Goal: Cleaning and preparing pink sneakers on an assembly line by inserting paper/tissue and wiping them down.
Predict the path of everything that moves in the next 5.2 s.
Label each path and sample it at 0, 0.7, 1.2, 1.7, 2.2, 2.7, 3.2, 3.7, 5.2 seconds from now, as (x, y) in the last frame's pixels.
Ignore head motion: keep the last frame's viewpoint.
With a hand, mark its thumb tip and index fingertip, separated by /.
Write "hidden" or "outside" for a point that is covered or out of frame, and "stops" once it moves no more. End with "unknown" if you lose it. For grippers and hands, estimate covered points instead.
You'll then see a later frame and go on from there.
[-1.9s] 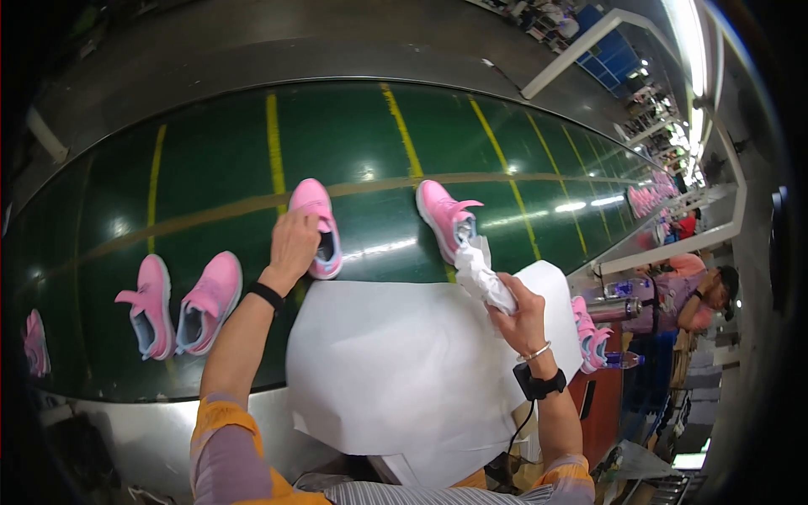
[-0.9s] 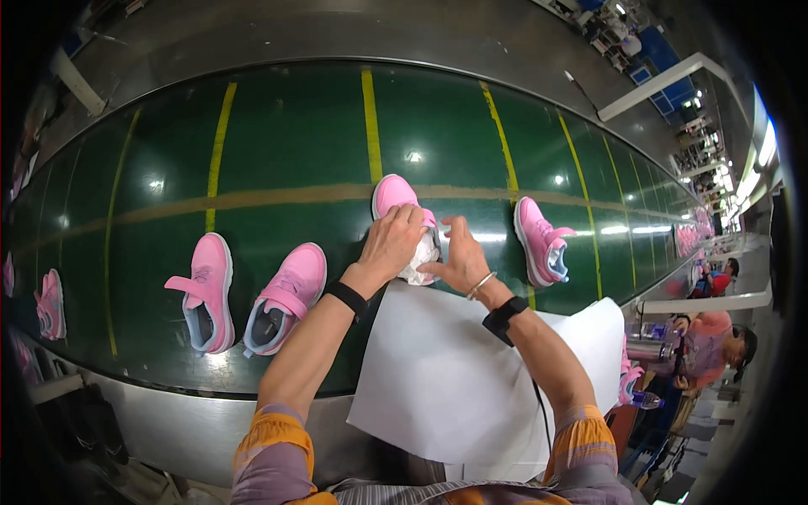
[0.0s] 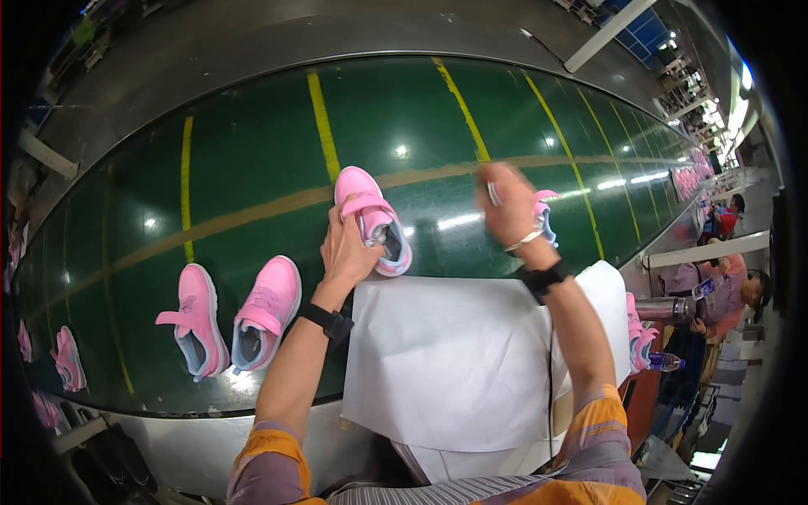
pink sneaker: (266, 312) (266, 312) (266, 312) (266, 312) (266, 312) (266, 312) (266, 312) (266, 312) (233, 294)
white tissue paper: (448, 364) (448, 364) (463, 331) (494, 310) (466, 394) (364, 348) (322, 428) (344, 423) (302, 301)
small tan rubber block: hidden (563, 412) (552, 415) (460, 435) (557, 408) stops
left hand: (373, 238)/(356, 205) (360, 221)/(359, 200) (490, 420)/(507, 391) (529, 370)/(508, 359) (484, 467)/(504, 428) (355, 478)/(327, 410) outside/(299, 500) (274, 431)/(254, 422) (253, 294)/(244, 284)
right hand: (478, 198)/(479, 175) (544, 205)/(556, 192) (545, 433)/(568, 412) (496, 437)/(491, 430) (487, 461)/(500, 454) (354, 489)/(349, 476) outside/(284, 468) (305, 483)/(317, 431) (272, 318)/(271, 305)

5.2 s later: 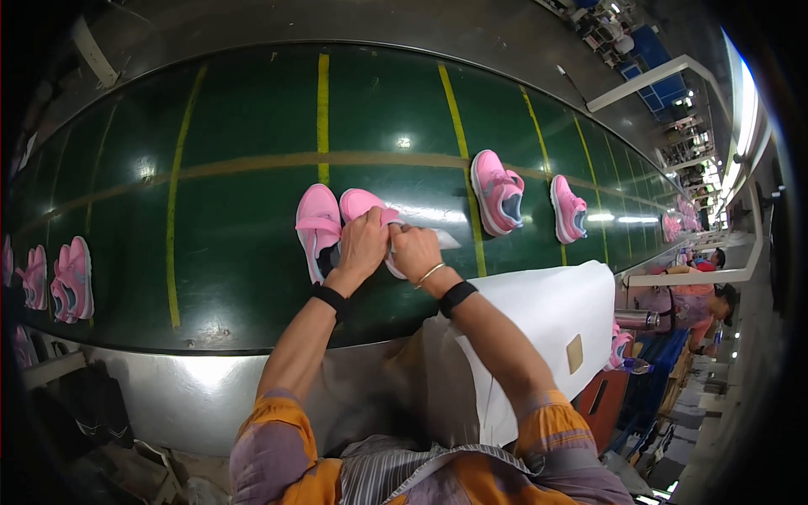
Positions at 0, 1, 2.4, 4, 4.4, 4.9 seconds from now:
pink sneaker: (370, 220) (391, 222) (415, 217) stops
white tissue paper: (414, 242) (406, 242) (437, 240) stops
white tissue paper: (530, 335) (530, 335) (547, 343) (652, 381) (537, 391) (404, 397)
small tan rubber block: (574, 353) hidden (548, 350) (550, 386) stops
left hand: (389, 224)/(382, 214) (399, 217)/(393, 204) (513, 364)/(543, 339) (505, 390)/(509, 351) (518, 388)/(494, 324) (430, 344)/(364, 302)
right hand: (398, 248)/(400, 237) (423, 300)/(412, 265) (559, 361)/(564, 358) (628, 384)/(651, 383) (497, 449)/(601, 440) (418, 430)/(422, 353)

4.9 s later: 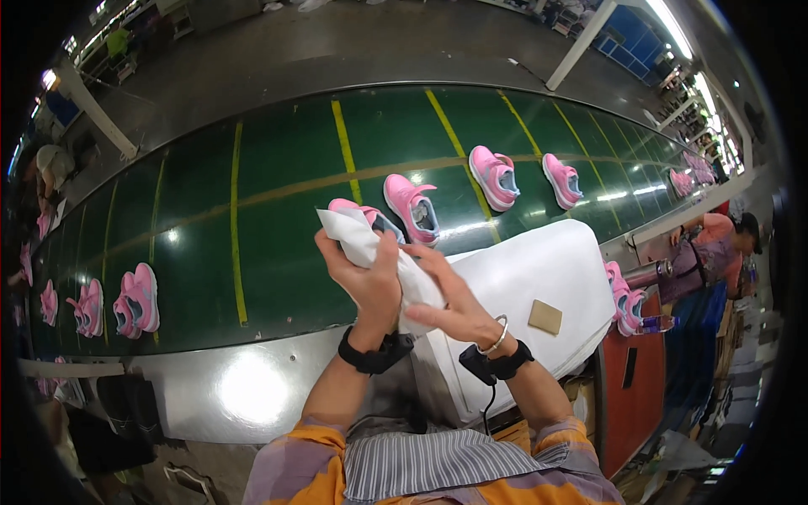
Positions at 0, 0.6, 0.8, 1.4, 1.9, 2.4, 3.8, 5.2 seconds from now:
white tissue paper: (385, 263) (380, 232) (376, 236) (367, 220) (366, 211) (371, 214) (371, 214) hidden
white tissue paper: (524, 303) (524, 303) (524, 303) (524, 303) (524, 303) (502, 300) (456, 287) (262, 307)
small tan rubber block: (545, 317) (545, 317) hidden hidden hidden (501, 320) (569, 318) (569, 318)
left hand: (400, 238)/(361, 219) (373, 228)/(365, 221) (362, 218)/(357, 212) (364, 213)/(361, 202) (367, 204)/(366, 198) (478, 325)/(506, 297) (426, 314)/(435, 286) (145, 311)/(137, 313)
right hand: (408, 308)/(406, 260) (387, 235)/(389, 227) (374, 240)/(379, 229) (388, 267)/(374, 242) (384, 251)/(386, 240) (499, 345)/(513, 338) (474, 337)/(467, 320) (239, 342)/(239, 309)

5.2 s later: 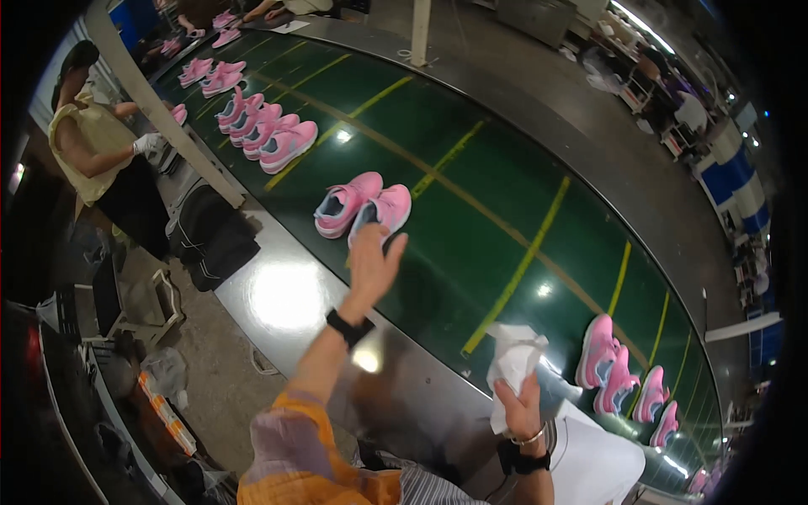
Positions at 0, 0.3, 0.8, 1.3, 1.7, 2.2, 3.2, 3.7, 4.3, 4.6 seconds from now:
pink sneaker: (381, 215) (398, 222) (520, 305) (510, 292) (525, 292) (529, 296) (559, 298) stops
pink sneaker: (347, 205) (358, 202) (483, 292) (483, 292) (483, 292) (483, 292) (483, 292) (527, 305) (513, 294) (513, 294)
white tissue paper: (515, 362) (517, 359) (536, 346) (528, 320) (522, 326) (527, 328) (547, 316) stops
white tissue paper: (593, 461) (593, 461) (593, 461) (593, 461) (593, 461) (593, 461) (593, 461) (593, 461) (583, 482) (579, 492)
small tan rubber block: outside outside outside outside outside outside outside outside (563, 479) (562, 485)
left hand: (402, 240)/(387, 229) (375, 225)/(376, 204) (508, 313)/(518, 295) (517, 303)/(521, 295) (531, 299)/(532, 295) (534, 302)/(533, 299) (494, 306)/(493, 286) (536, 328)/(538, 314) (554, 472)/(579, 473) (565, 482)/(565, 464)
right hand: (495, 382)/(511, 354) (505, 372)/(524, 361) (526, 369)/(547, 358) (517, 331)/(529, 318) (517, 331)/(522, 317) (521, 343)/(528, 321) (542, 330)/(558, 316) (585, 497)/(599, 499) (561, 486)/(574, 483) (585, 499)/(591, 494)

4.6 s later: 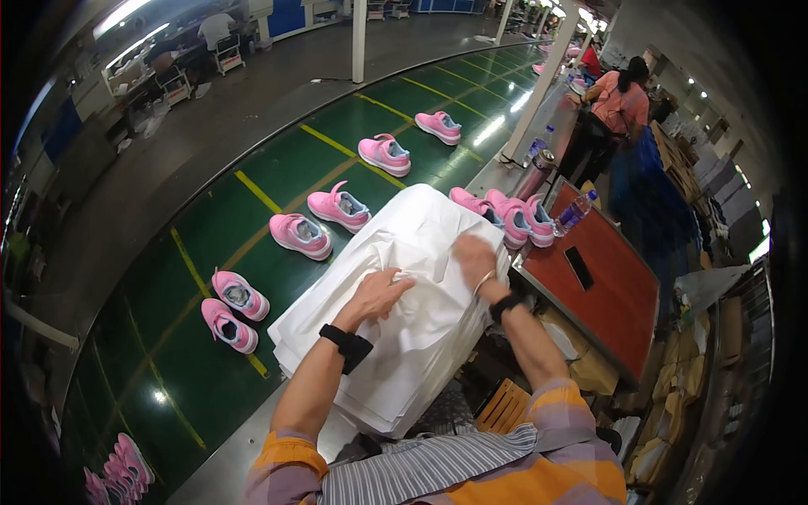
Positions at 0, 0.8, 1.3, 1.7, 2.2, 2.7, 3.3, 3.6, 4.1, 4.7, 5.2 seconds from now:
white tissue paper: (410, 278) (283, 301) (208, 326) (182, 350) (225, 308) (232, 318) (234, 308) (243, 316) (234, 319) (230, 327) (237, 319)
small tan rubber block: (429, 282) (431, 299) stops
left hand: (410, 286)/(398, 281) (310, 319)/(311, 300) (223, 335)/(214, 324) (199, 356)/(191, 340) (239, 322)/(223, 312) (230, 314)/(235, 326) (232, 316)/(229, 309) (224, 318)/(217, 310) (215, 312)/(215, 313) (223, 317)/(217, 314) (227, 328)/(219, 323)
right hand: (456, 250)/(454, 241) (318, 314)/(305, 297) (229, 356)/(223, 328) (213, 382)/(195, 339) (255, 316)/(235, 301) (259, 325)/(243, 318) (253, 321)/(243, 315) (247, 325)/(242, 319) (250, 330)/(235, 320) (257, 349)/(239, 337) (261, 352)/(243, 333)

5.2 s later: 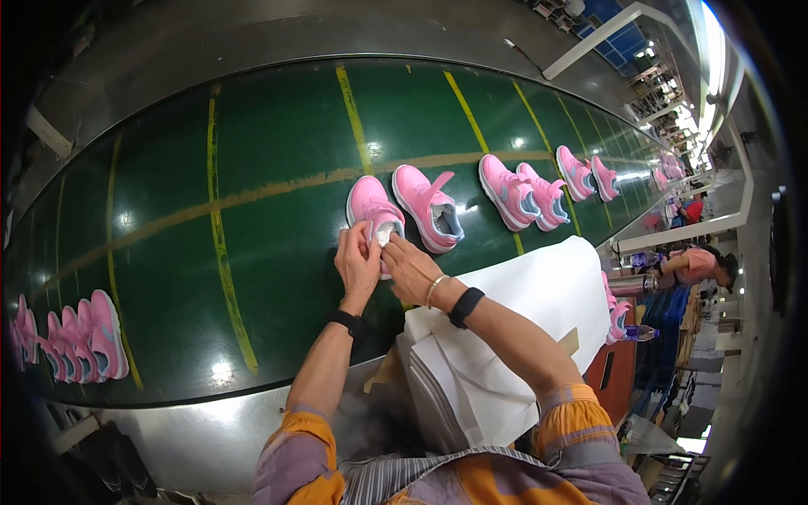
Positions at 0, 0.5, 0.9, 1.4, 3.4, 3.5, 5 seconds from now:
pink sneaker: (376, 221) (377, 214) (377, 220) (418, 227) stops
pink sneaker: (633, 328) (633, 328) (633, 328) (613, 318) (313, 252) (303, 264) (303, 264)
pink sneaker: (620, 307) (620, 307) (620, 307) (620, 307) (275, 306) (265, 322) (265, 322)
pink sneaker: hidden hidden (591, 282) (591, 282) (221, 343) (215, 350) (242, 427)
pink sneaker: hidden hidden hidden hidden (218, 294) (209, 299) (230, 354)
white tissue paper: (385, 234) (394, 229) (427, 237) stops
white tissue paper: (518, 328) (518, 328) (518, 328) (518, 328) (518, 328) (518, 328) (491, 328)
left hand: (375, 239)/(365, 226) (380, 234)/(367, 217) (365, 231)/(363, 208) (585, 292)/(597, 287) (233, 314)/(236, 307) (233, 316)/(235, 308) (509, 369)/(503, 346)
right hand: (395, 288)/(384, 254) (394, 270)/(390, 253) (580, 318)/(585, 303) (590, 339)/(600, 319) (380, 343)/(384, 308) (393, 353)/(397, 322) (579, 344)/(583, 343)

